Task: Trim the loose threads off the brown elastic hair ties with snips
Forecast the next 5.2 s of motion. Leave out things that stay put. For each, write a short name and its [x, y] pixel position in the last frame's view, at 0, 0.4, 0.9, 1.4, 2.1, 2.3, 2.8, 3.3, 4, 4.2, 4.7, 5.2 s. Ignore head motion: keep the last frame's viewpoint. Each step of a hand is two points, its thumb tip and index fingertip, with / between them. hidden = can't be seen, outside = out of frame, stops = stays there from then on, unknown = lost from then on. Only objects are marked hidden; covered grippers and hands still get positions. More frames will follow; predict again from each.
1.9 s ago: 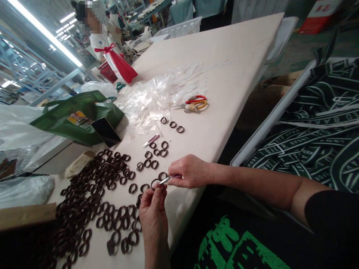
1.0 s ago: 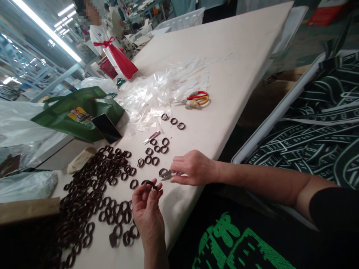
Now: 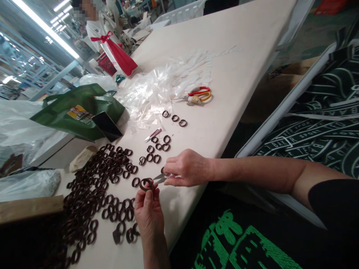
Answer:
metal thread snips: [164, 178] [163, 182] [162, 184] [181, 163] [193, 135] [184, 155] [172, 175] [199, 129] stops
brown elastic hair tie: [146, 184] [148, 186] [153, 186] [157, 193] hidden hidden hidden hidden hidden hidden hidden hidden
brown elastic hair tie: [165, 170] [165, 170] [165, 170] [165, 170] [161, 167] [154, 171] [154, 180] hidden hidden hidden hidden hidden
brown elastic hair tie: [157, 158] [157, 158] [157, 158] [157, 158] [157, 158] [157, 158] [157, 158] [157, 158] [157, 159] [160, 165] [161, 166] hidden
brown elastic hair tie: [151, 149] [151, 149] [151, 149] [151, 149] [151, 149] [151, 149] [151, 149] [151, 149] [151, 148] [149, 161] hidden hidden
left hand: [150, 190]/[147, 192] [149, 192]/[148, 198] [155, 191]/[153, 196] [162, 200]/[160, 204] [162, 174]/[162, 172] [157, 180]/[154, 179] [156, 188]/[153, 187] [165, 180]/[162, 176] [158, 160]/[154, 151] [155, 165]/[155, 166] [159, 156]/[159, 156] [169, 147]/[168, 141]
right hand: [163, 183]/[170, 174] [164, 188]/[171, 177] [164, 188]/[171, 178] [183, 167]/[188, 161] [192, 140]/[196, 140] [184, 160]/[189, 164] [172, 181]/[176, 182] [198, 132]/[202, 134] stops

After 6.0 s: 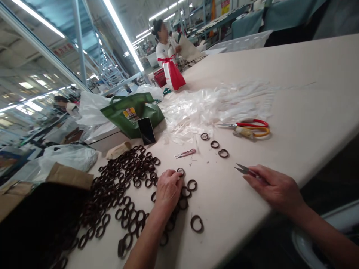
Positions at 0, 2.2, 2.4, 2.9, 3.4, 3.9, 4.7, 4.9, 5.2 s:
metal thread snips: [249, 173] [247, 170] [248, 170] [247, 170] [246, 170] [245, 170] [246, 170] [247, 170] [228, 173]
brown elastic hair tie: hidden hidden hidden hidden [157, 161] [157, 161] [159, 154] [155, 152] [158, 161]
left hand: [179, 179]/[183, 176] [145, 181]/[141, 171] [140, 198]/[140, 187] [146, 165]/[144, 158] [136, 188]/[137, 177] [151, 186]/[154, 179] [160, 156]/[160, 156] [155, 153]/[157, 153] [160, 168]/[157, 167]
right hand: [246, 176]/[248, 174] [243, 175]/[247, 169] [243, 175]/[247, 168] [242, 175]/[247, 169] [242, 174]/[245, 170] [242, 174]/[245, 170] [244, 173]/[245, 171] [244, 173]/[244, 171] [226, 176]/[227, 179]

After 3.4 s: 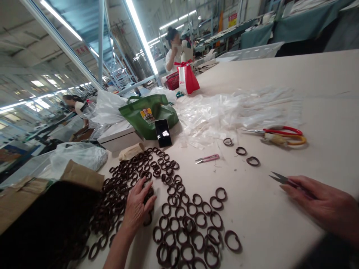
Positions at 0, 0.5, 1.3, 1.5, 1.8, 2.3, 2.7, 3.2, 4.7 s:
metal thread snips: [288, 182] [288, 182] [288, 182] [288, 182] [271, 185] [242, 189] [244, 190] [242, 191] [254, 187]
brown elastic hair tie: [174, 165] [174, 165] [177, 158] [175, 155] [185, 164] [216, 187] [225, 189] [230, 193] [216, 200]
left hand: [153, 193]/[153, 181] [169, 191]/[171, 184] [179, 159]/[178, 159] [177, 156]/[177, 156] [190, 172]/[184, 172] [225, 196]/[215, 201] [235, 198]/[225, 205] [239, 200]/[229, 208] [221, 208]/[214, 216]
right hand: [285, 186]/[285, 182] [286, 186]/[286, 182] [286, 185]/[286, 183] [286, 185]/[282, 182] [272, 187]/[268, 191] [243, 198]/[245, 198] [243, 197]/[247, 196] [241, 198]/[247, 199] [252, 192]/[255, 196]

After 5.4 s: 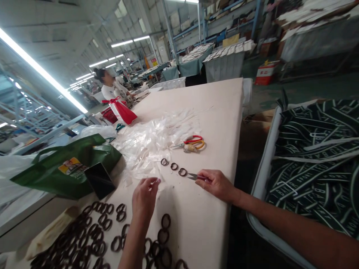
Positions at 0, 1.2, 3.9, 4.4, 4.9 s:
metal thread snips: [197, 177] [186, 181] [204, 161] [207, 158] [204, 161]
brown elastic hair tie: [164, 161] [155, 209] hidden hidden hidden
left hand: [157, 183]/[158, 183] [152, 209]/[154, 211] unknown
right hand: [196, 181]/[200, 184] [185, 187]/[185, 191] [202, 164]/[209, 167] [204, 161]/[208, 161] [202, 164]/[206, 161]

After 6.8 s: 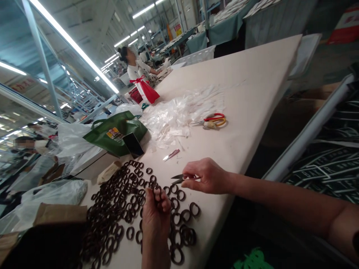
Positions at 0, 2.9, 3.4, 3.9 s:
metal thread snips: [183, 178] hidden hidden [221, 160]
left hand: [149, 188]/[155, 199] [135, 216]/[132, 204] [130, 191]/[131, 187] [136, 181]/[137, 180]

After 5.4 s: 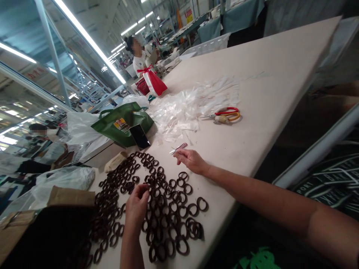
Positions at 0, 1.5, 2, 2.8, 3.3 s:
metal thread snips: [177, 153] [174, 161] [176, 174] [170, 178] [177, 170]
brown elastic hair tie: [146, 186] [152, 178] [154, 181] [163, 181] [132, 185]
left hand: [148, 190]/[147, 187] [158, 181]/[155, 181] [152, 186]/[150, 190] [164, 188]/[162, 192] [133, 191]/[131, 198]
right hand: [174, 156]/[176, 162] [172, 162]/[174, 170] [174, 179]/[179, 176] [168, 183]/[176, 181] [174, 175]/[181, 173]

